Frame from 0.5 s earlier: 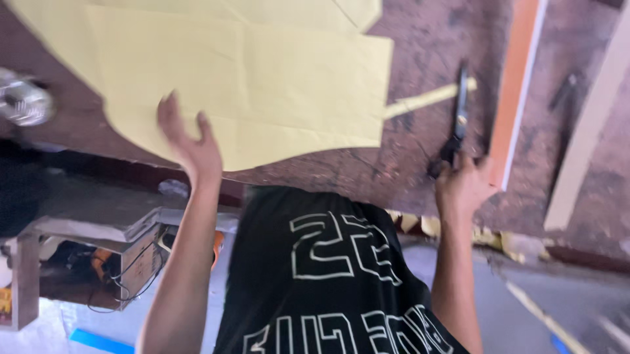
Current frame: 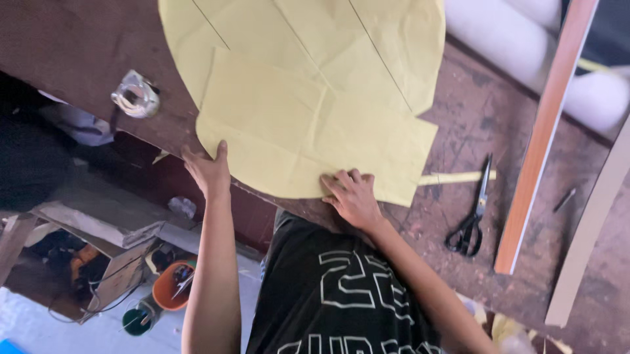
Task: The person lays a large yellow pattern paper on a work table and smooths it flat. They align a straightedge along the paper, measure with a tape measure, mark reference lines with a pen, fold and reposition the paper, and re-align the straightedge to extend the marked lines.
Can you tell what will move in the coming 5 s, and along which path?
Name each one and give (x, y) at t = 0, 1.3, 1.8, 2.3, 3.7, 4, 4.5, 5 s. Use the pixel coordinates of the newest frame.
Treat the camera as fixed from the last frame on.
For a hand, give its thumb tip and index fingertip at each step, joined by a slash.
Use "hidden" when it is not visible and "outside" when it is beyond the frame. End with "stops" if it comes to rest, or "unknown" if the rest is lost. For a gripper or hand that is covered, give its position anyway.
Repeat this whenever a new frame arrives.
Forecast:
folded yellow pattern piece with one curved edge: (313, 133) (323, 101) (334, 91) (285, 60) (332, 123) (334, 122) (335, 125) (319, 127)
left hand: (227, 143)/(181, 144) (232, 116)/(230, 114) (280, 114)/(272, 110) outside (283, 106)/(273, 83) (246, 81)/(231, 60) (306, 140)/(299, 104) (311, 172)/(298, 133)
right hand: (324, 204)/(322, 178) (315, 174)/(311, 168) (392, 124)/(414, 111) (354, 136)/(357, 128) (413, 193)/(412, 203) (420, 194)/(420, 196) (431, 199)/(440, 198) (427, 185)/(435, 185)

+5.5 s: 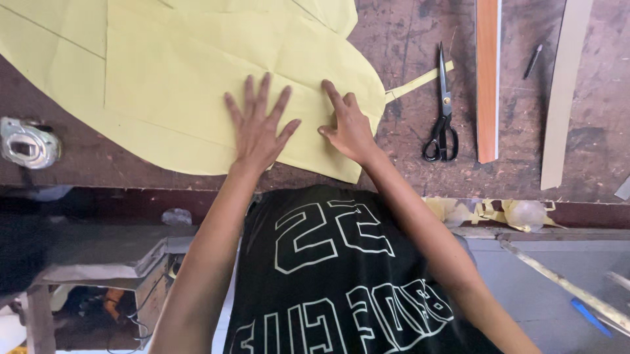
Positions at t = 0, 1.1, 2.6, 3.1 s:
folded yellow pattern piece with one curved edge: (241, 84) (259, 90) stops
orange straightedge with white edge: (488, 15) (488, 15) (297, 102) (313, 108)
left hand: (298, 123)/(287, 88) (188, 42)/(150, 17) (270, 142)/(232, 140) (285, 143)/(249, 137)
right hand: (322, 133)/(326, 80) (386, 141)/(408, 106) (393, 144)/(392, 110) (389, 146)/(393, 114)

